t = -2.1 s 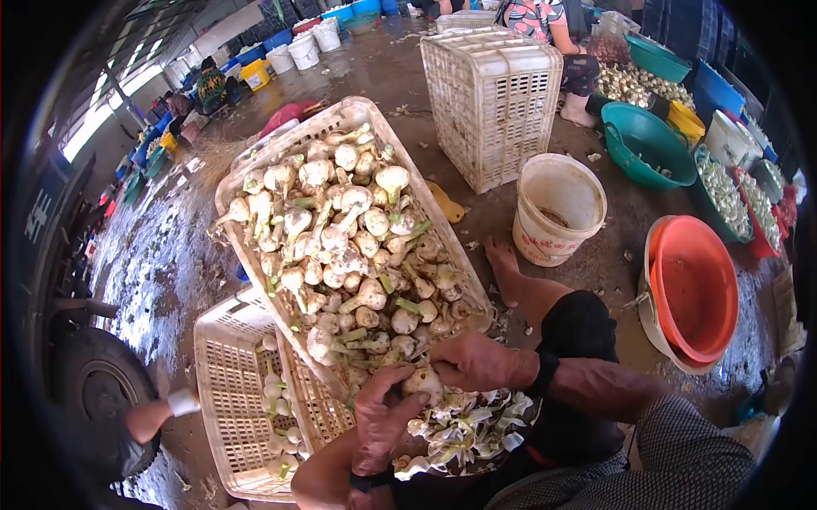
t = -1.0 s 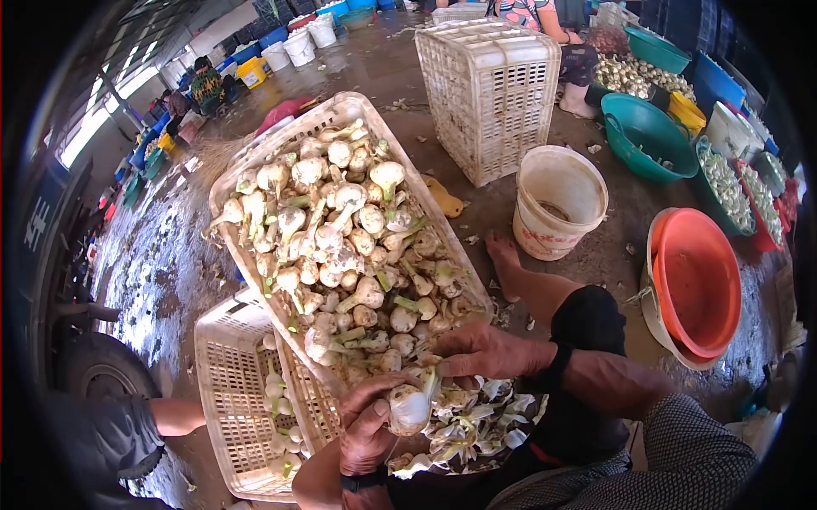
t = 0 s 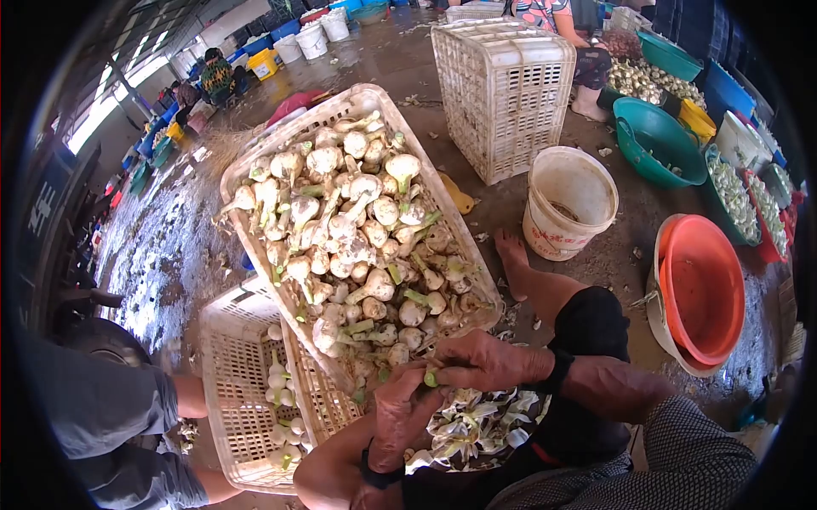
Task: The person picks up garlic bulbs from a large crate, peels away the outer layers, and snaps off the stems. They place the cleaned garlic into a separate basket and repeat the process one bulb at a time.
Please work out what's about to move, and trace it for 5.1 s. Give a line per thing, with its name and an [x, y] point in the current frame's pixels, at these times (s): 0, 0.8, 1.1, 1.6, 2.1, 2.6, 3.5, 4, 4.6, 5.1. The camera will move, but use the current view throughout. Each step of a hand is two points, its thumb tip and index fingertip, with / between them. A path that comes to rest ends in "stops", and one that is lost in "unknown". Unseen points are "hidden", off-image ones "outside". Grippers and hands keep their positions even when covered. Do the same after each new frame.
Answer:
garlic bulb with green stem: [428, 379] [399, 396] [421, 394] [426, 393] [446, 386] [483, 343] [502, 349] [469, 342] [481, 346] [240, 372]
left hand: [444, 389]/[439, 374] [375, 379]/[376, 368] [402, 380]/[398, 373] [413, 385]/[405, 371] [426, 390]/[421, 368] [398, 353]/[396, 344] [488, 411]/[486, 385] [485, 367]/[453, 322] [485, 372]/[464, 322] [261, 384]/[296, 343]
right hand: [441, 376]/[447, 369] [480, 418]/[477, 413] [443, 398]/[444, 394] [429, 375]/[425, 383] [452, 362]/[436, 371] [516, 313]/[463, 326] [529, 358]/[482, 322] [500, 357]/[488, 313] [493, 323]/[487, 323] [475, 372]/[477, 360]

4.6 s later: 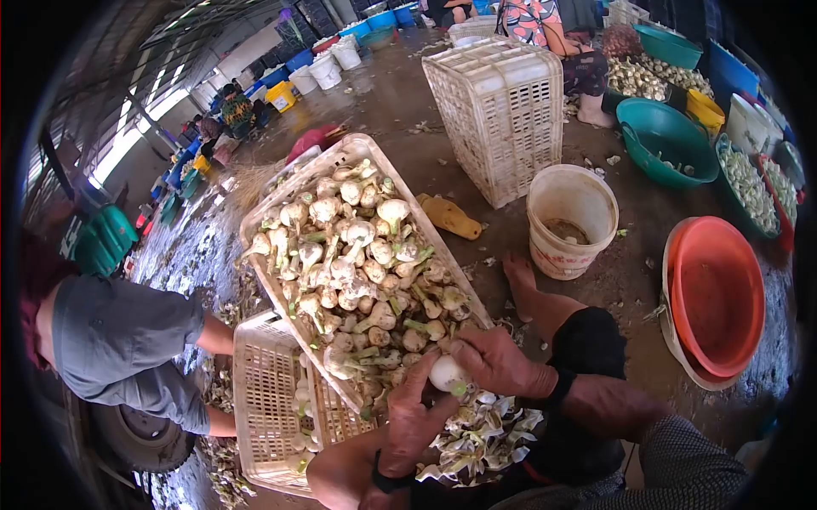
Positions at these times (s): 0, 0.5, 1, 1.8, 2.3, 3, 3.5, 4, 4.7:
garlic bulb with green stem: [448, 374] [252, 387] hidden hidden hidden hidden hidden hidden hidden
large garlic bulb with green stem: [393, 212] [393, 212] [393, 212] [393, 212] [390, 212] [372, 300] [369, 334] [393, 324] [396, 335]
left hand: [458, 396]/[435, 352] [267, 396]/[296, 367] [431, 365]/[440, 350] [303, 328]/[315, 299] [300, 345]/[334, 321] [350, 341]/[338, 309] [372, 352]/[347, 307] [398, 349]/[370, 307] [394, 351]/[376, 313]
right hand: [452, 355]/[452, 354] [443, 395]/[447, 385] [432, 397]/[423, 393] [443, 236]/[442, 250] [389, 227]/[392, 198] [381, 323]/[361, 286] [402, 337]/[377, 303] [408, 329]/[407, 330] [417, 325]/[421, 329]

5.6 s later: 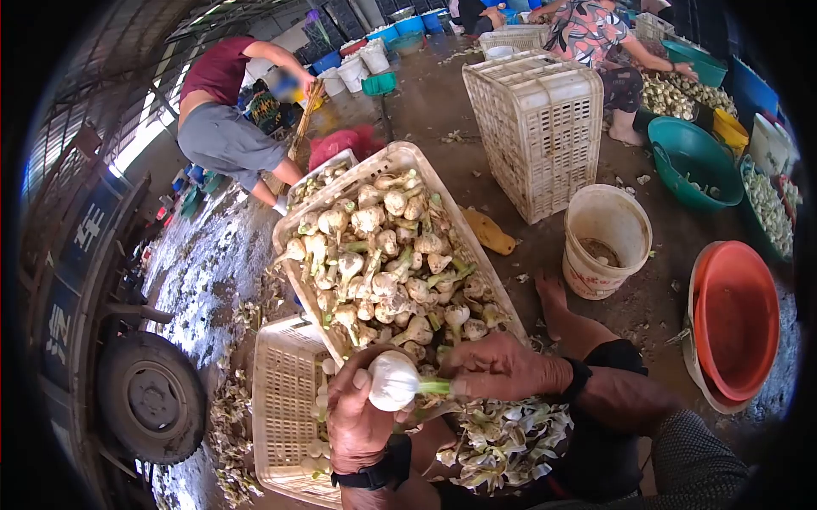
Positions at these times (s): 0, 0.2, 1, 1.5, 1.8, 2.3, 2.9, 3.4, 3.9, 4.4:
large garlic bulb with green stem: [394, 381] [406, 380] [443, 365] [396, 401] [393, 401] [416, 382] [397, 380] [242, 397] hidden hidden
left hand: [354, 375]/[385, 344] [372, 374]/[402, 347] [443, 385]/[439, 346] [433, 410]/[417, 349] [428, 404]/[410, 349] [449, 396]/[424, 338] [406, 401]/[410, 352] [236, 415]/[246, 377] [243, 423]/[268, 386] [287, 414]/[325, 377]
right hand: [456, 381]/[451, 383] [460, 387]/[457, 385] [474, 338]/[474, 329] [458, 397]/[468, 413] [458, 388]/[446, 400] [462, 396]/[469, 390] [491, 353]/[472, 361] [484, 435]/[486, 430] [454, 395]/[456, 387] [446, 324]/[450, 307]

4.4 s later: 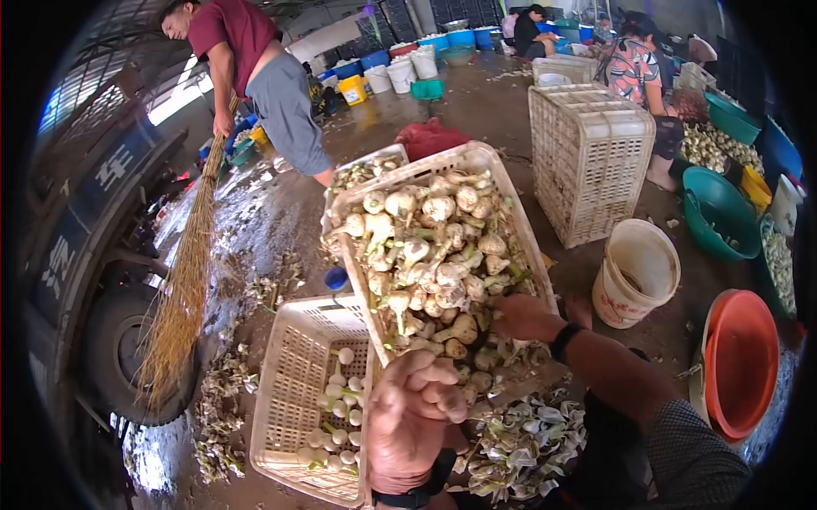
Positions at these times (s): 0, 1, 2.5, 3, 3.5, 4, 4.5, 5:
garlic bulb with long green stem: hidden [527, 355] [500, 370] [484, 371] [504, 370] [501, 366] [513, 364] [528, 374]
left hand: [375, 389]/[424, 350] [539, 379]/[515, 334] [534, 389]/[503, 343] [487, 396]/[465, 336] [520, 390]/[496, 340] [490, 386]/[485, 337] [523, 379]/[498, 351] [548, 377]/[525, 353]
right hand: [496, 325]/[501, 309] [556, 357]/[548, 351] [532, 392]/[530, 387] [540, 393]/[529, 393] [547, 392]/[536, 386] [556, 385]/[552, 393] [568, 384]/[558, 401] [549, 348]/[553, 338]

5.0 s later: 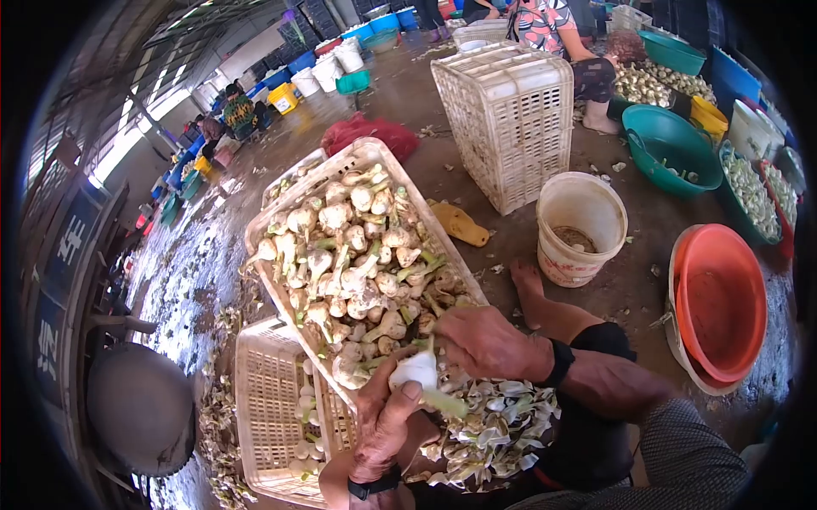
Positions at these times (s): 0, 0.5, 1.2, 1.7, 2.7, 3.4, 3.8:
garlic bulb with long green stem: [416, 376] [393, 394] [408, 378] [408, 382] hidden hidden hidden
left hand: [415, 385]/[414, 354] [406, 427]/[381, 359] [442, 402]/[409, 352] [377, 365]/[388, 369] [229, 426]/[237, 390] [306, 409]/[314, 389] [349, 385]/[352, 369]
right hand: [443, 344]/[446, 333] [438, 388]/[436, 400] [437, 394]/[425, 390] [441, 400]/[443, 404] [421, 381]/[423, 374] [395, 350]/[384, 344] [398, 316]/[401, 320]

